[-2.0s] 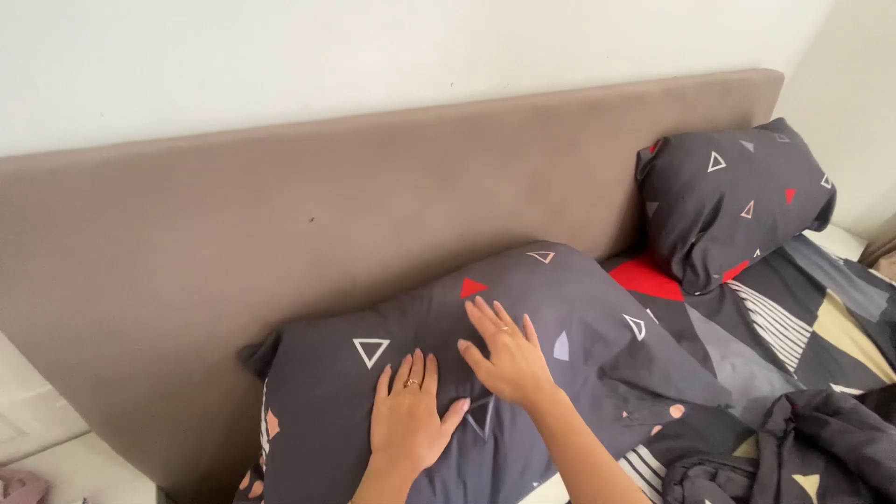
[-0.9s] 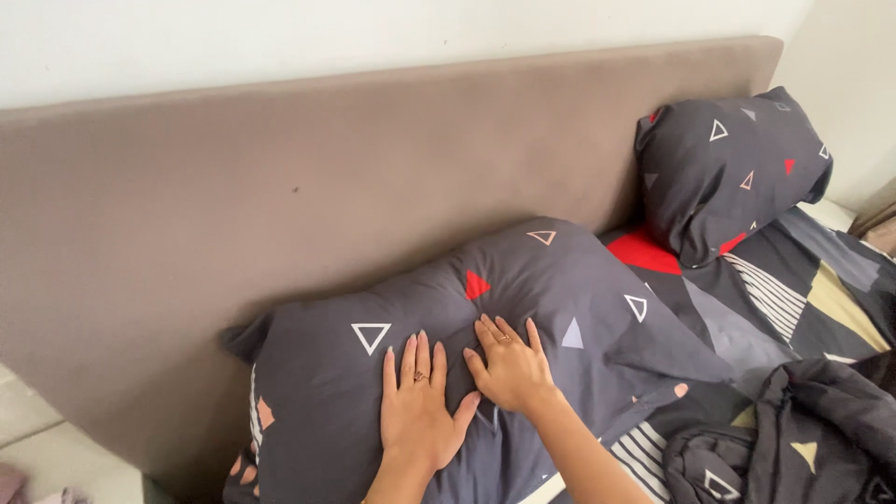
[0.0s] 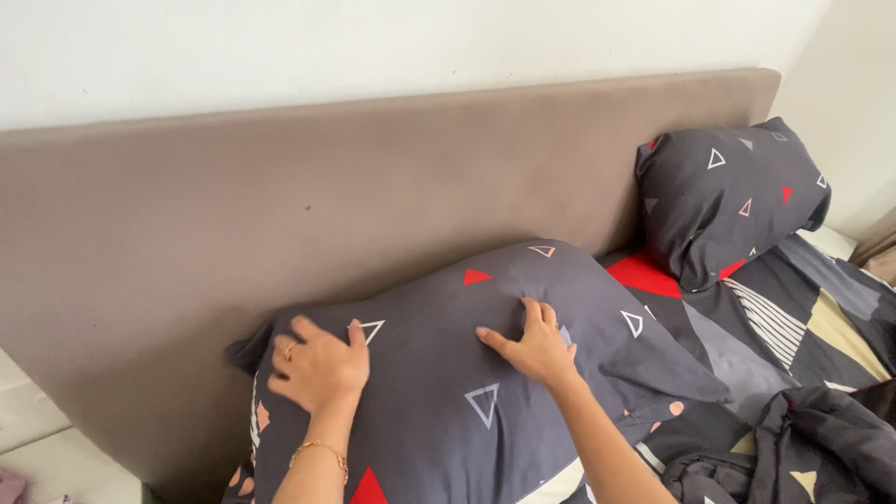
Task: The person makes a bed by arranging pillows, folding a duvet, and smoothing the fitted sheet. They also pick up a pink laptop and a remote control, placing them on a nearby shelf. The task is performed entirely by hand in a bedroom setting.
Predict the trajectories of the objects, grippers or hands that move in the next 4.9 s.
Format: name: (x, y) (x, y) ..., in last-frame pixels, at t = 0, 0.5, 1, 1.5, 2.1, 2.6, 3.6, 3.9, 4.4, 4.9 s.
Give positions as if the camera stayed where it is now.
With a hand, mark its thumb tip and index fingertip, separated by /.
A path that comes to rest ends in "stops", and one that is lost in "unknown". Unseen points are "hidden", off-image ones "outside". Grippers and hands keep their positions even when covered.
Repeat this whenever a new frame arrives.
gray pillow with triangle pattern: (462, 378) (459, 369) (458, 368) (465, 376) (487, 310) stops
left hand: (356, 327)/(298, 325) (346, 318)/(271, 368) (311, 330)/(307, 338) (307, 332)/(313, 346) (350, 256)/(355, 279) (352, 276)/(354, 297) (456, 499)/(484, 426) outside/(506, 454) (485, 501)/(502, 440) (359, 487)/(362, 421)
right hand: (479, 333)/(523, 302) (489, 316)/(554, 326) (503, 313)/(534, 336) (533, 329)/(541, 332) (603, 293)/(593, 300) (589, 300)/(583, 312) (539, 439)/(559, 381) (579, 465)/(585, 405) (569, 478)/(582, 422) (431, 462)/(444, 411)

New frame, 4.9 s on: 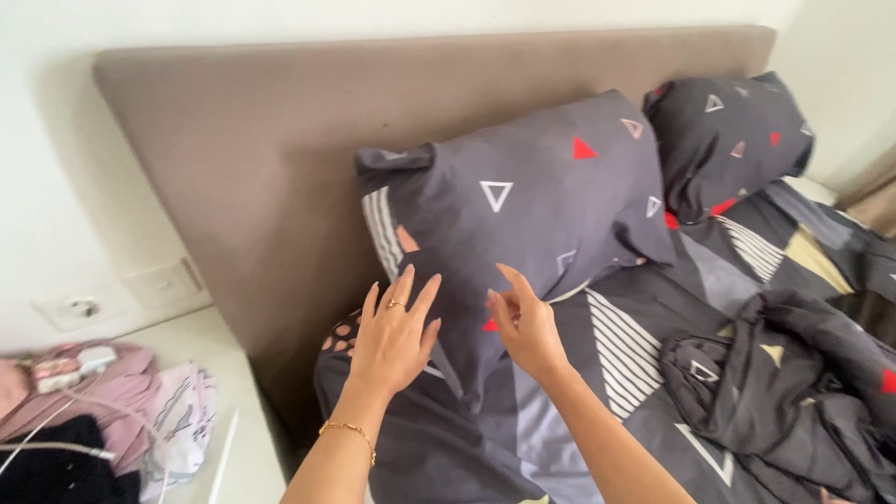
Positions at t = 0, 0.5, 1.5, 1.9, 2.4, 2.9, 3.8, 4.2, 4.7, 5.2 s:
gray patterned fitted sheet: (574, 385) (574, 385) (529, 423) (440, 426) (428, 421) (422, 422) (478, 405) (478, 406) (473, 411) (474, 399)
left hand: (436, 322)/(436, 276) (344, 347)/(334, 310) (348, 421)/(333, 425) (346, 414)/(333, 423) (349, 412)/(344, 421) (315, 414)/(333, 421) (338, 408)/(348, 407) (335, 383)/(337, 394) (306, 376)/(310, 383) (308, 399)/(320, 391)
right hand: (492, 298)/(498, 268) (402, 323)/(403, 297) (386, 369)/(403, 383) (371, 367)/(377, 372) (361, 350)/(357, 344) (348, 348)/(346, 345) (341, 370)/(340, 350) (342, 372)/(345, 352) (347, 350)/(345, 343) (340, 347)/(328, 341)

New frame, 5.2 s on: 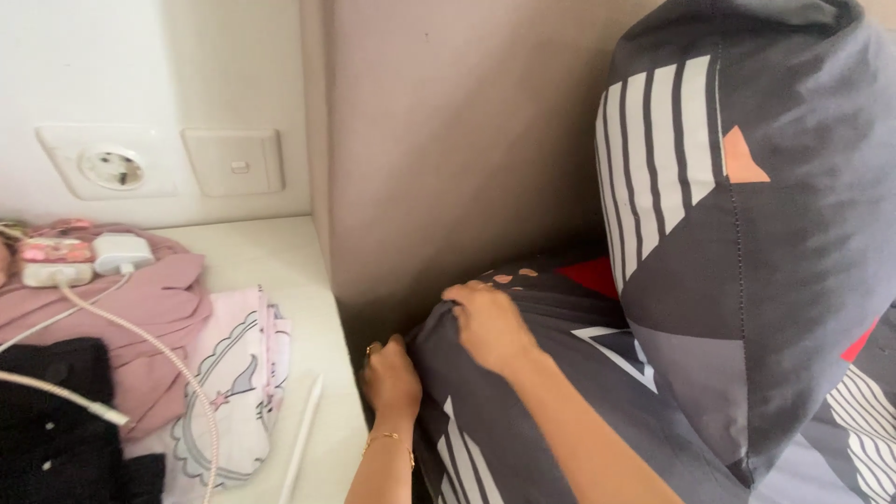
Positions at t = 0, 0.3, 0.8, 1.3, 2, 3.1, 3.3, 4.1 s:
gray patterned fitted sheet: (616, 420) (611, 427) (691, 484) (712, 478) (664, 468) (728, 495) stops
left hand: (386, 367)/(401, 359) (405, 374)/(406, 363) (442, 366)/(432, 338) (466, 409)/(466, 425) (415, 392)/(407, 404) (551, 340)/(554, 310) (665, 347)/(672, 313) outside
right hand: (463, 310)/(445, 298) (452, 363)/(437, 314) (498, 367)/(499, 376) (532, 408)/(542, 399) (498, 320)/(493, 305) (624, 337)/(614, 296) (758, 365)/(752, 322) outside

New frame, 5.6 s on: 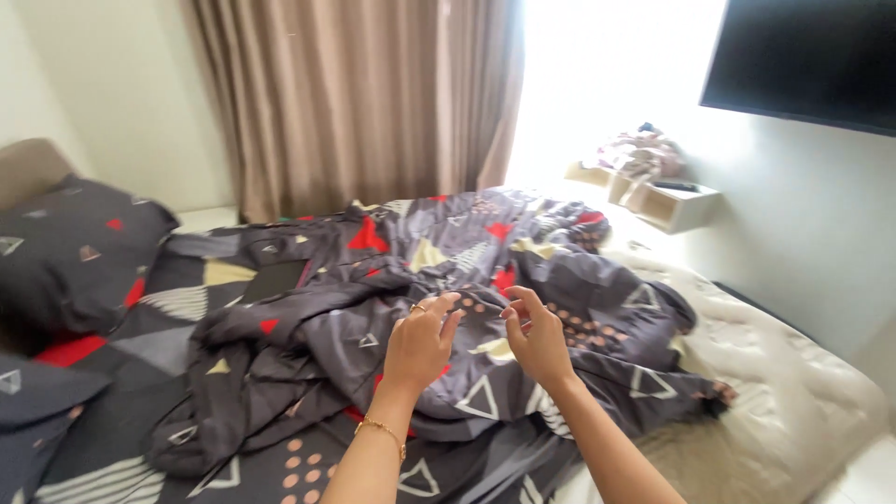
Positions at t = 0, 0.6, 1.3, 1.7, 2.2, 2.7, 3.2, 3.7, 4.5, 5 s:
gray patterned duvet: (434, 322) (434, 322) (434, 322) (434, 322) (434, 322) (434, 322) (475, 310) (470, 299) (466, 295) (470, 285)
left hand: (457, 316)/(458, 298) (675, 315)/(671, 296) (701, 296)/(697, 281) (686, 282)/(683, 270) (670, 307)/(667, 298) (653, 328)/(651, 314) (656, 336)/(638, 297) (604, 315)/(607, 285) (589, 323)/(602, 288) (613, 316)/(582, 260)
right hand: (510, 315)/(505, 293) (700, 322)/(697, 294) (737, 312)/(735, 289) (729, 302)/(728, 282) (699, 330)/(696, 309) (661, 350)/(674, 331) (650, 334)/(649, 329) (643, 314)/(634, 298) (646, 350)/(653, 347) (589, 301)/(590, 293)

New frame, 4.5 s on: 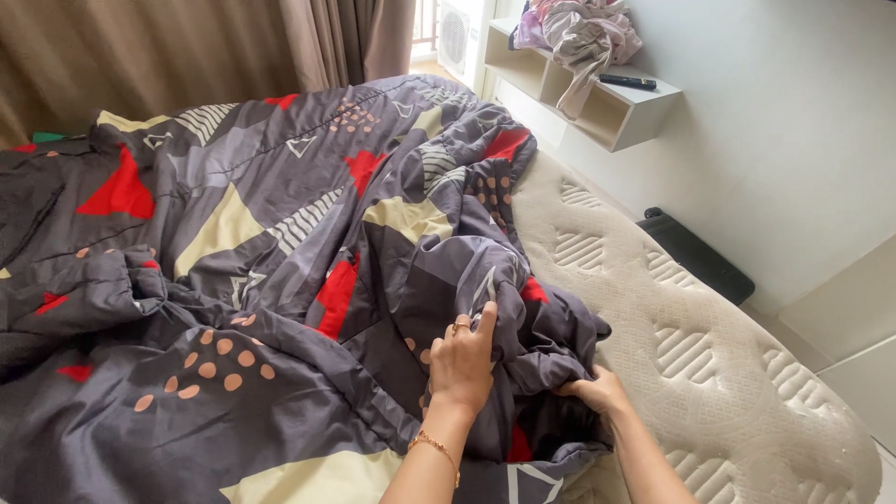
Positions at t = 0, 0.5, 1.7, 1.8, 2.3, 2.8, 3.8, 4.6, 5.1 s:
gray patterned duvet: (287, 294) (272, 295) (180, 288) (181, 293) (157, 323) (111, 335) (217, 256) stops
left hand: (467, 365)/(490, 307) (490, 412)/(445, 281) (98, 310)/(45, 288) (121, 337)/(70, 307) (145, 348)/(80, 317) (15, 354)/outside (264, 359)/(256, 317) (512, 353)/(501, 317) (548, 343)/(531, 314)
right hand: (556, 391)/(568, 372) (467, 332)/(473, 309) (258, 326)/(284, 286) (213, 345)/(246, 297) (178, 430)/(234, 324) (129, 290)/(138, 278) (327, 311)/(318, 286) (555, 330)/(549, 311) (541, 334)/(551, 288)

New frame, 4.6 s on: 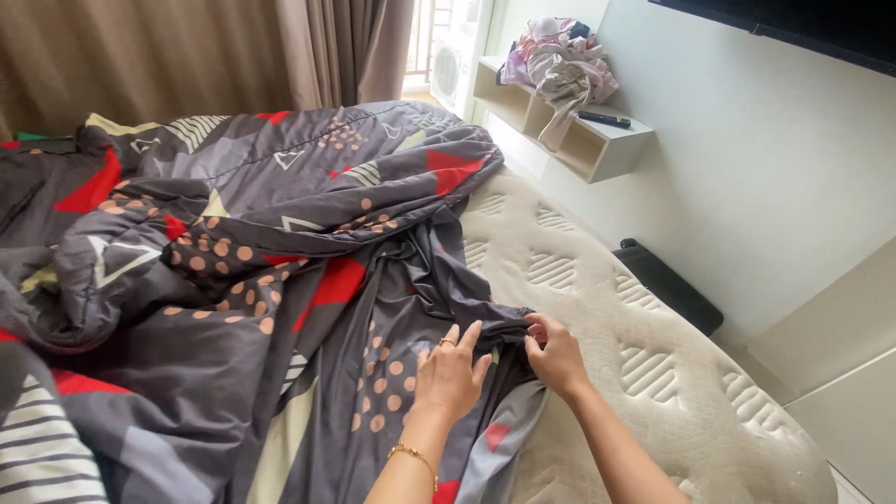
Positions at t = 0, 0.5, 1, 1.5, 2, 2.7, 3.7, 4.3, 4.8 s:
gray patterned fitted sheet: (385, 378) (387, 358) (412, 365) (436, 387) (528, 409) (625, 419) (658, 433) (602, 452) (624, 443)
left hand: (485, 357)/(476, 323) (522, 353)/(507, 325) (540, 351)/(520, 318) (628, 378)/(598, 328) (745, 458)/(725, 400) outside/(836, 463) (809, 463)/(800, 453) (790, 501)/(783, 467) (808, 476)/(793, 444)
right hand: (529, 338)/(524, 321) (517, 346)/(527, 302) (541, 327)/(552, 335) (610, 335)/(607, 338) (769, 397)/(768, 402) (847, 430)/(834, 434) (847, 478)/(832, 468) (800, 484)/(797, 478) (799, 466)/(792, 462)

